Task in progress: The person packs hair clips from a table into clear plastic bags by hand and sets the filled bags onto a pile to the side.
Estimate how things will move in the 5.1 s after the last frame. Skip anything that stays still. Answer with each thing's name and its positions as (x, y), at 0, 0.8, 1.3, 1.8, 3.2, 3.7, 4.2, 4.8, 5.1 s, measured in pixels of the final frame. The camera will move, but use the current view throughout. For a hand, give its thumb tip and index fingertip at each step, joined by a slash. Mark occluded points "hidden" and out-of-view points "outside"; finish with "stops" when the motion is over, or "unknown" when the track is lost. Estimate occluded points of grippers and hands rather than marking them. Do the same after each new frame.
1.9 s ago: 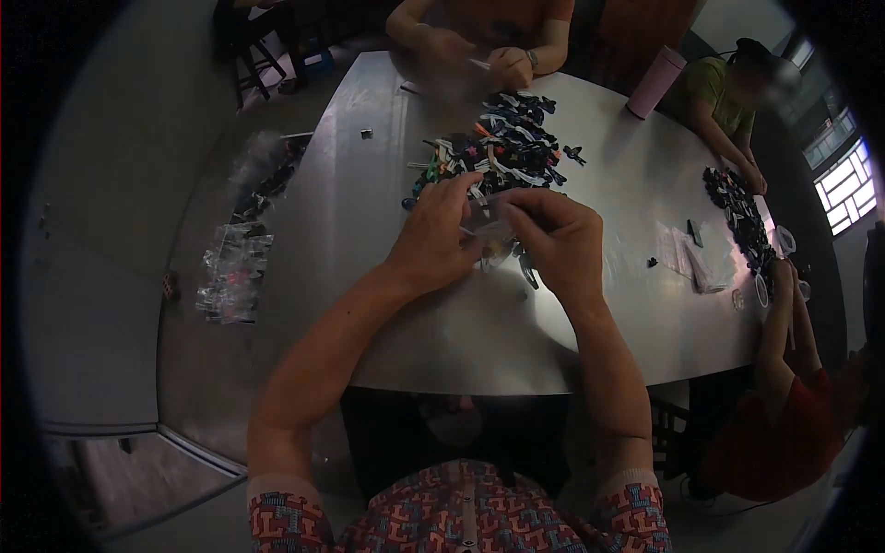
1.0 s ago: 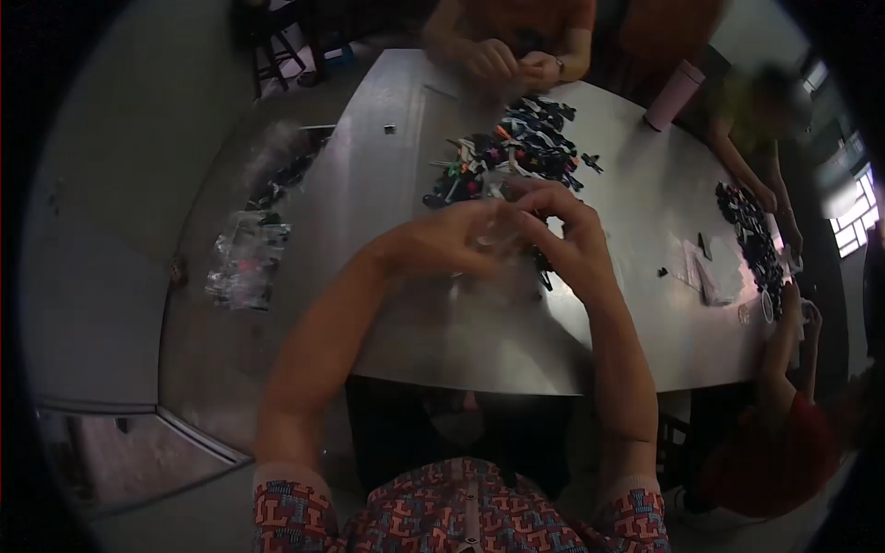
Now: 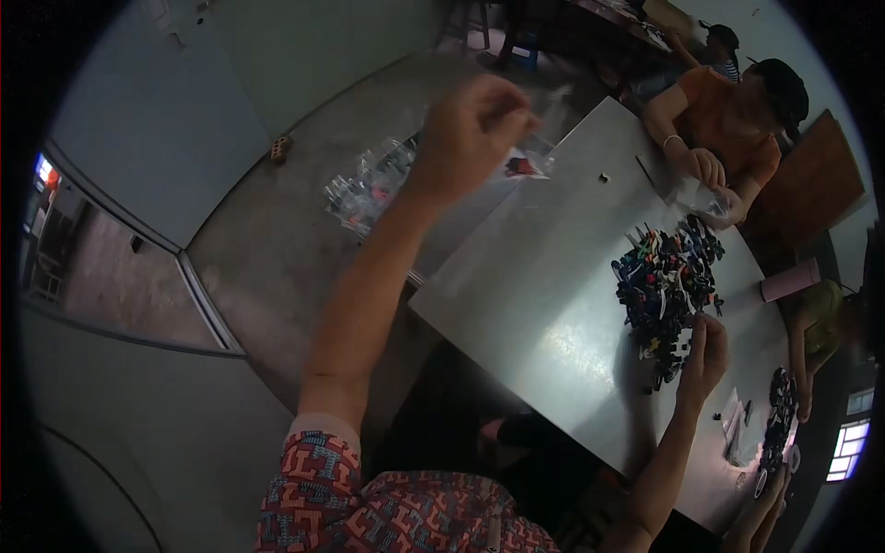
clear plastic bag: (531, 138) (402, 185) hidden hidden hidden hidden hidden hidden hidden
clear plastic bag: hidden hidden hidden hidden (683, 282) (691, 285) (678, 297) (682, 305) (681, 313)
left hand: (519, 113)/(523, 106) (416, 201)/(412, 184) (495, 156)/(492, 126) (660, 252)/(663, 233) (676, 300)/(674, 292) (675, 289)/(668, 293) (669, 304)/(659, 304) (666, 317)/(668, 302) (661, 325)/(674, 306)
right hand: (702, 324)/(698, 317) (679, 325)/(675, 320) (680, 326)/(682, 317) (763, 380)/(762, 373) (689, 304)/(696, 279) (714, 318)/(721, 302) (682, 319)/(701, 299) (680, 314)/(704, 294) (683, 321)/(700, 301)

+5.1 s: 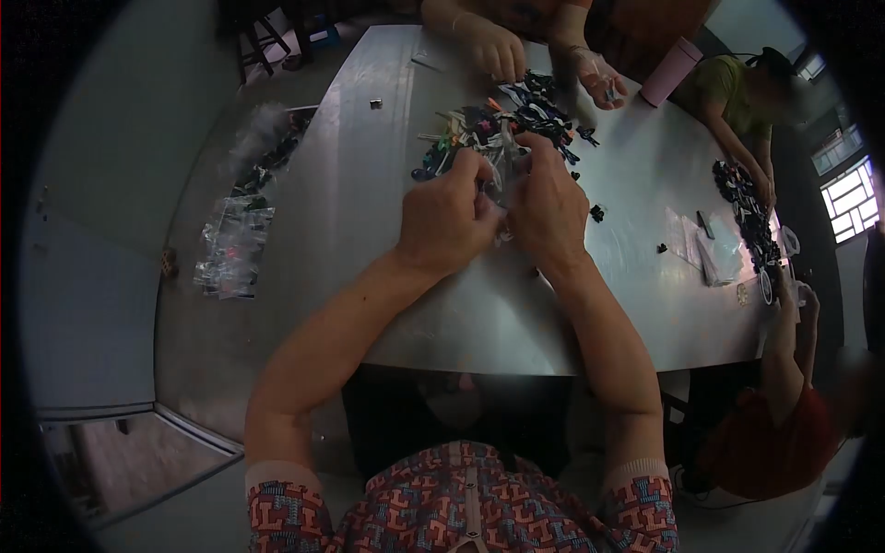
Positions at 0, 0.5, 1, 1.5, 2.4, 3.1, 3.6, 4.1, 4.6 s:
clear plastic bag: (505, 173) (528, 179) (524, 191) (511, 189) (489, 168) stops
left hand: (485, 200)/(482, 172) (521, 230)/(526, 144) (497, 201)/(510, 153) (484, 201)/(499, 149) (466, 187)/(471, 128) stops
right hand: (519, 178)/(524, 145) (516, 173)/(527, 149) (486, 201)/(500, 178) (505, 183)/(507, 169) (538, 188)/(527, 172) (525, 202)/(511, 162) (528, 205)/(519, 183) (518, 220)/(520, 206) (521, 222)/(519, 213)

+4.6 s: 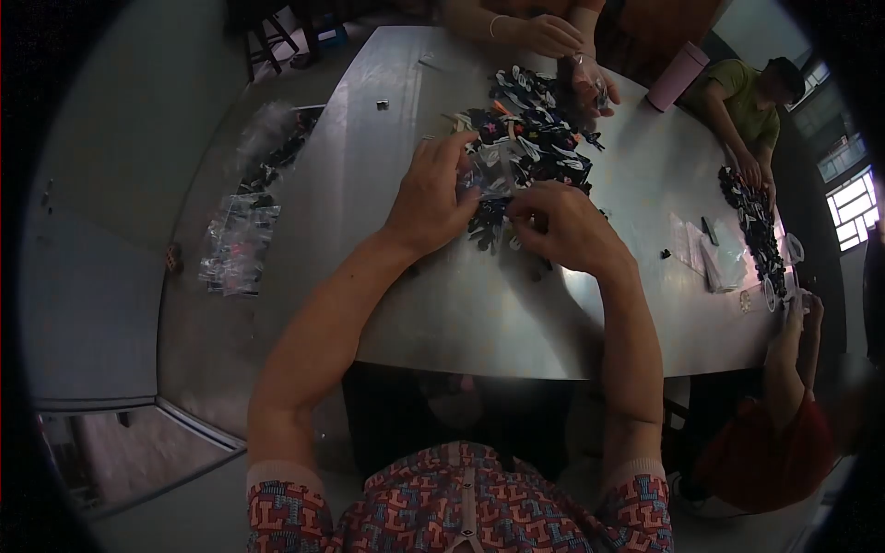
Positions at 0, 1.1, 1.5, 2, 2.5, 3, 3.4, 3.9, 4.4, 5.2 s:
small dark hair clip: (509, 212) (517, 166) hidden hidden hidden hidden hidden hidden hidden hidden
dark hair clip: hidden hidden hidden hidden (478, 230) (525, 166) (499, 182) hidden hidden hidden
white hair clip: hidden (521, 238) (521, 238) (521, 238) (521, 238) (521, 238) (521, 238) (521, 238) (513, 234) (502, 228)
left hand: (470, 191)/(474, 137) (473, 194)/(474, 142) (471, 192)/(469, 137) (469, 190)/(468, 139) (471, 192)/(468, 139) (473, 197)/(474, 144) (480, 202)/(485, 151) (477, 203)/(480, 149) (472, 195)/(473, 143) (471, 192)/(470, 140)
right hand: (524, 226)/(522, 217) (527, 184)/(528, 166) (534, 213)/(530, 202) (516, 209)/(516, 197) (502, 240)/(496, 225) (530, 177)/(531, 172) (512, 188)/(515, 171) (528, 182)/(527, 169) (539, 232)/(536, 221) (513, 237)/(517, 228)

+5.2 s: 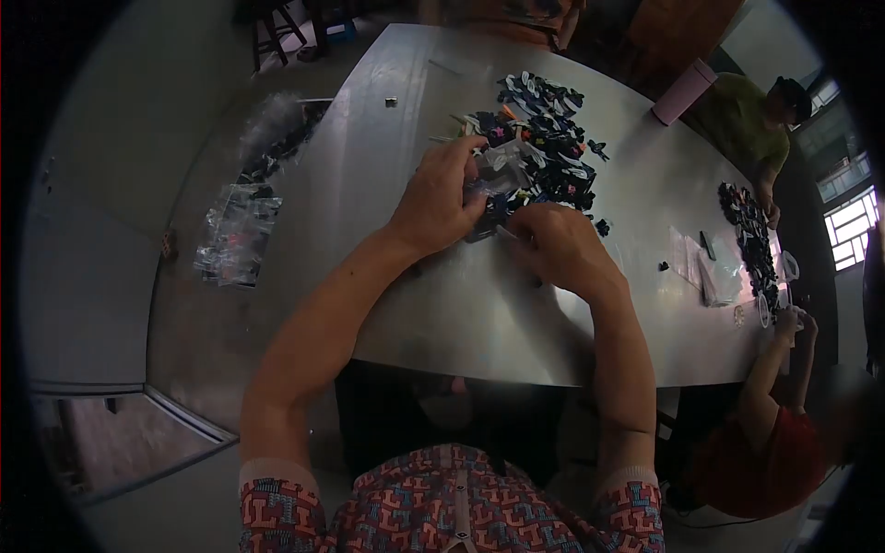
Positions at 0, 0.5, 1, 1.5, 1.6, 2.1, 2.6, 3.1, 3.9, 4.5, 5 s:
clear plastic bag: (498, 169) (502, 175) (502, 174) (509, 177) (509, 189) (505, 205) (516, 174) (234, 179) (245, 239) hidden hidden
white hair clip: (507, 232) (582, 173) (524, 158) hidden hidden hidden hidden hidden hidden hidden hidden
left hand: (478, 195)/(480, 143) (480, 201)/(485, 146) (492, 211)/(491, 153) (510, 225)/(515, 169) (513, 233)/(525, 181) (517, 236)/(530, 197) (497, 171)/(493, 162) (224, 175)/(222, 174) (264, 251)/(248, 243) (223, 182)/(197, 169) (494, 158)/(485, 100)
right hand: (517, 242)/(521, 234) (581, 185)/(576, 186) (551, 189)/(541, 163) (562, 178)/(565, 137) (545, 188)/(543, 142) (530, 195)/(522, 191) (544, 177)/(534, 169) (520, 180)/(511, 173) (512, 192)/(505, 185) (558, 169)/(554, 159) (724, 250)/(730, 245)

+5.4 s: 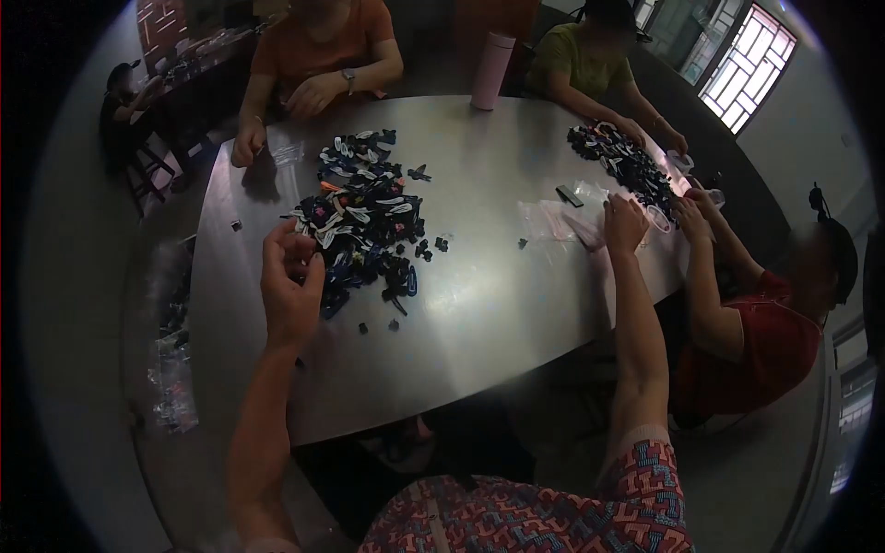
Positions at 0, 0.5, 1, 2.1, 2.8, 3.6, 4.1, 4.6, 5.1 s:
clear plastic bag: (595, 198) (381, 167) (319, 228) (327, 257) (337, 249) (350, 256) (364, 267) (366, 269) (361, 262)
left hand: (317, 256)/(295, 219) (332, 252)/(320, 226) (314, 246)/(321, 245) (336, 257)/(327, 268) (326, 269)/(319, 260) (342, 283)/(334, 260) (344, 281)/(336, 233) (334, 277)/(329, 233) (334, 282)/(329, 234)
right hand: (607, 203)/(609, 196) (407, 181)/(401, 161) (368, 216)/(363, 179) (347, 255)/(341, 242) (350, 252)/(346, 215) (355, 243)/(355, 229) (341, 278)/(342, 263) (350, 277)/(357, 255) (355, 258)/(360, 257)

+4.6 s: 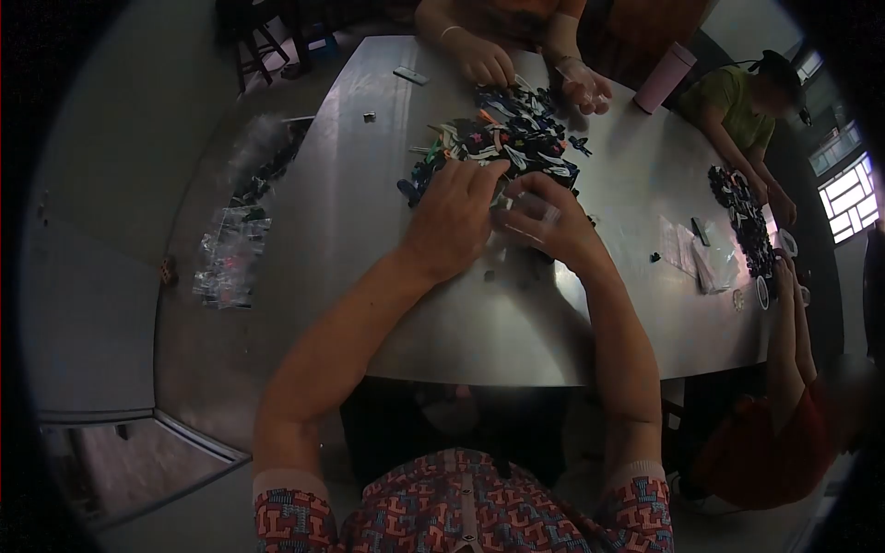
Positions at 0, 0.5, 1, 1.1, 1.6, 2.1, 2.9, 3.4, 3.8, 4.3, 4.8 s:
clear plastic bag: (523, 217) (519, 208) (506, 199) (505, 198) (505, 193) (506, 193) (507, 198) (509, 210) (504, 208) (507, 206) (507, 198)
dark blue snap hair clip: hidden hidden (532, 266) (532, 266) (534, 265) (536, 263) (530, 196) (515, 206) (501, 208) (494, 211) hidden
left hand: (485, 211)/(505, 163) (480, 217)/(499, 165) (478, 208)/(491, 153) (477, 207)/(488, 152) (475, 206)/(482, 150) (476, 206)/(482, 151) (476, 212)/(486, 154) (480, 218)/(497, 161) stops
right hand: (500, 219)/(512, 198) (513, 201)/(516, 202) (576, 231)/(570, 221) (580, 256)/(569, 238) (565, 235)/(566, 228) (552, 266)/(553, 256) (539, 209)/(537, 208) (530, 222)/(529, 224) (524, 212)/(521, 209) (532, 202)/(510, 189) (533, 230)/(499, 210)

